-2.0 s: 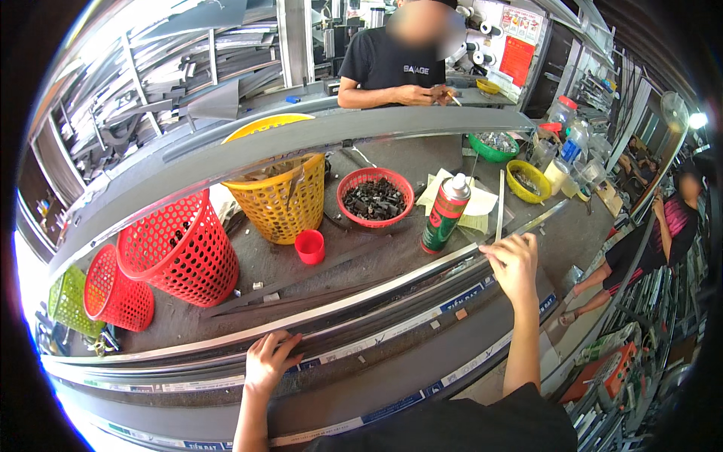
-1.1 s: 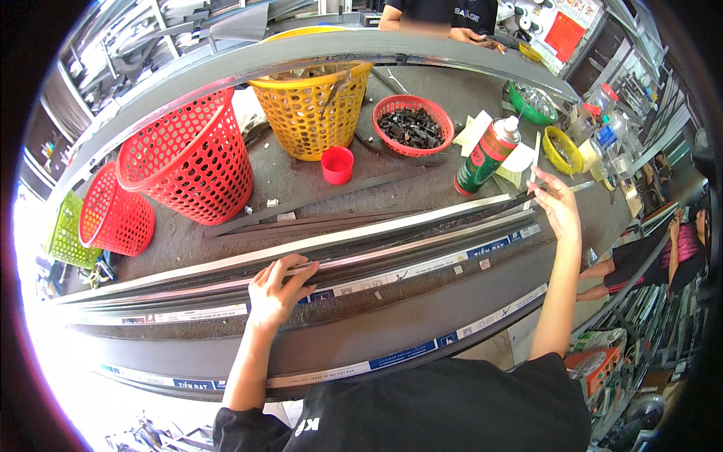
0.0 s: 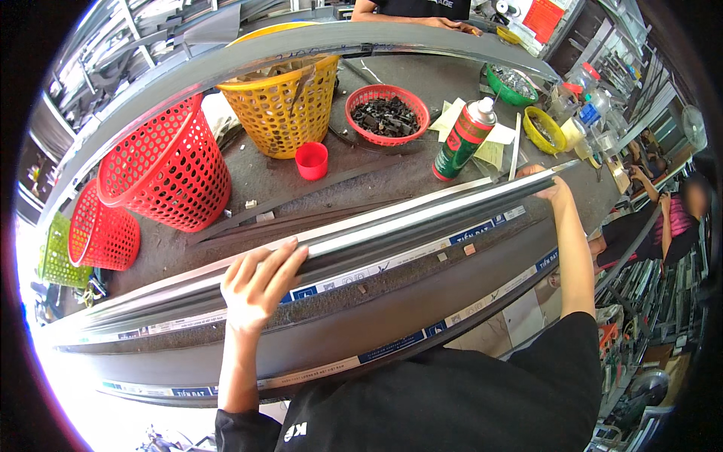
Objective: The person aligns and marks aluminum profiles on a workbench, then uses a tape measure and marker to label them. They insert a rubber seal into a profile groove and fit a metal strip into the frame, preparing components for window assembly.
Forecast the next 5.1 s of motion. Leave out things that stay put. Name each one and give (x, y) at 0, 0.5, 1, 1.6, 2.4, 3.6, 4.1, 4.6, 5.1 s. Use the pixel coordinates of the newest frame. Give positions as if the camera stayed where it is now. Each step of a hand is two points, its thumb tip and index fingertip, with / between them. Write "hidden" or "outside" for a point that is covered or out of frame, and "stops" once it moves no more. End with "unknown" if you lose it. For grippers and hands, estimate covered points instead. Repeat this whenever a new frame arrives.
long dark grey aluminum profile with a silver edge: (320, 251) (306, 238) (315, 234) (333, 235) (325, 234) (321, 243) (319, 244) (323, 243) (334, 252)
left hand: (302, 275)/(299, 245) (307, 248)/(299, 229) (306, 248)/(301, 230) (303, 252)/(297, 231) (304, 256)/(296, 236) (303, 258)/(296, 237) (303, 259)/(295, 239) (306, 254)/(286, 242) (299, 262)/(287, 263)
right hand: (519, 180)/(515, 178) (545, 189)/(538, 187) (524, 188)/(516, 186) (530, 191)/(524, 191) (534, 194)/(525, 186) (509, 215)/(509, 206) (501, 210)/(505, 213) (500, 189)/(500, 191) (481, 209)/(487, 206)

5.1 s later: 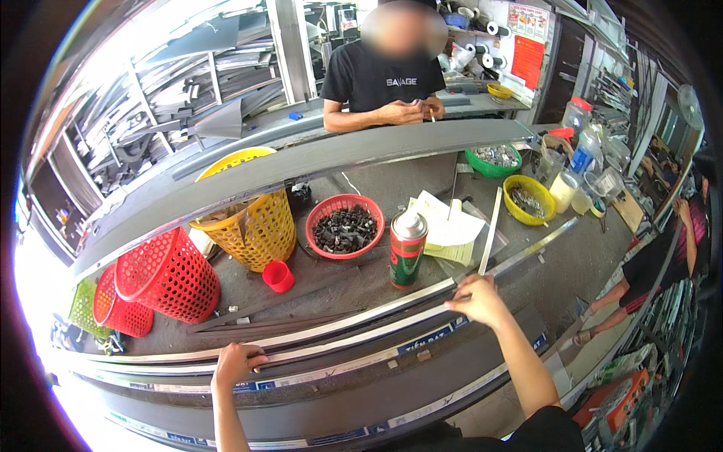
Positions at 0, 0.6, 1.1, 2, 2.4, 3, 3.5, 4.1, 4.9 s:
left hand: (269, 359)/(262, 358) (258, 347)/(252, 359) (255, 351)/(248, 358) (260, 354)/(254, 357) (263, 349)/(259, 359) (267, 345)/(265, 354) (269, 346)/(265, 352) (266, 346)/(262, 353) (264, 351)/(260, 358)
right hand: (445, 309)/(454, 304) (434, 311)/(446, 305) (432, 316)/(447, 309) (472, 300)/(468, 283) (441, 311)/(445, 280) (359, 337)/(370, 299) (286, 358)/(292, 327) (419, 321)/(436, 285) (480, 295)/(497, 271)

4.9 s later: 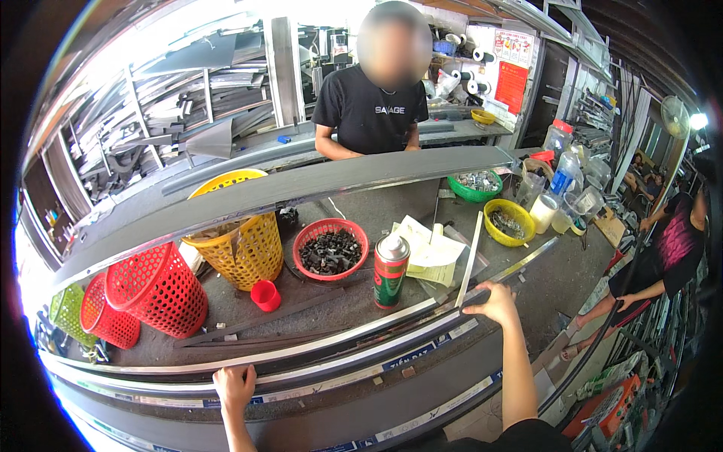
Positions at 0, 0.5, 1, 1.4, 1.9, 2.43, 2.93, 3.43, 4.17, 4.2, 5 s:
long dark grey aluminum profile with a silver edge: (282, 376) (279, 378) (277, 378) (277, 382) (277, 379) (277, 378) (277, 381) (257, 384) (277, 380) stops
right hand: (463, 314)/(478, 291) (448, 321)/(459, 305) (415, 335)/(421, 312) (374, 353)/(374, 329) (318, 370)/(319, 350) (301, 375)/(306, 367) (309, 378)/(301, 370) (307, 371)/(314, 360) (295, 377)/(308, 368) stops

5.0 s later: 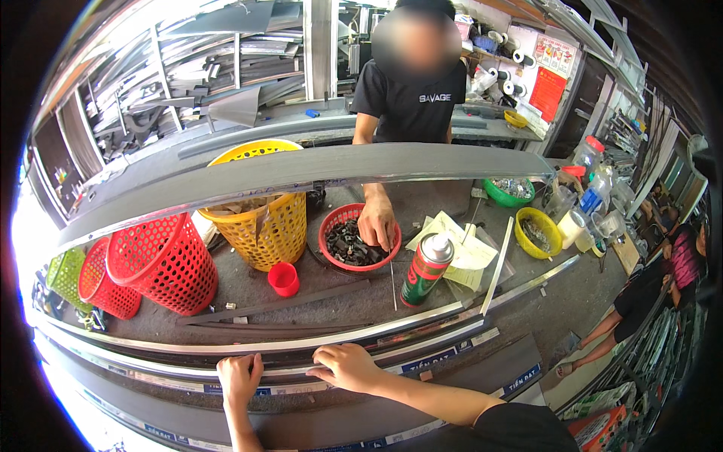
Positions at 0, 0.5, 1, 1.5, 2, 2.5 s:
long dark grey aluminum profile with a silver edge: (285, 371) (284, 371) (279, 369) (403, 371) (468, 357) (457, 349)
left hand: (257, 356)/(253, 369) (256, 355)/(250, 368) (245, 353)/(244, 357) (167, 371)/(166, 373) (287, 376)/(276, 384) (267, 396)/(248, 366)
right hand: (311, 373)/(320, 362) (308, 374)/(318, 363) (330, 372)/(332, 357) (530, 335)/(526, 330) (529, 345)/(513, 334) (528, 320)/(513, 317)

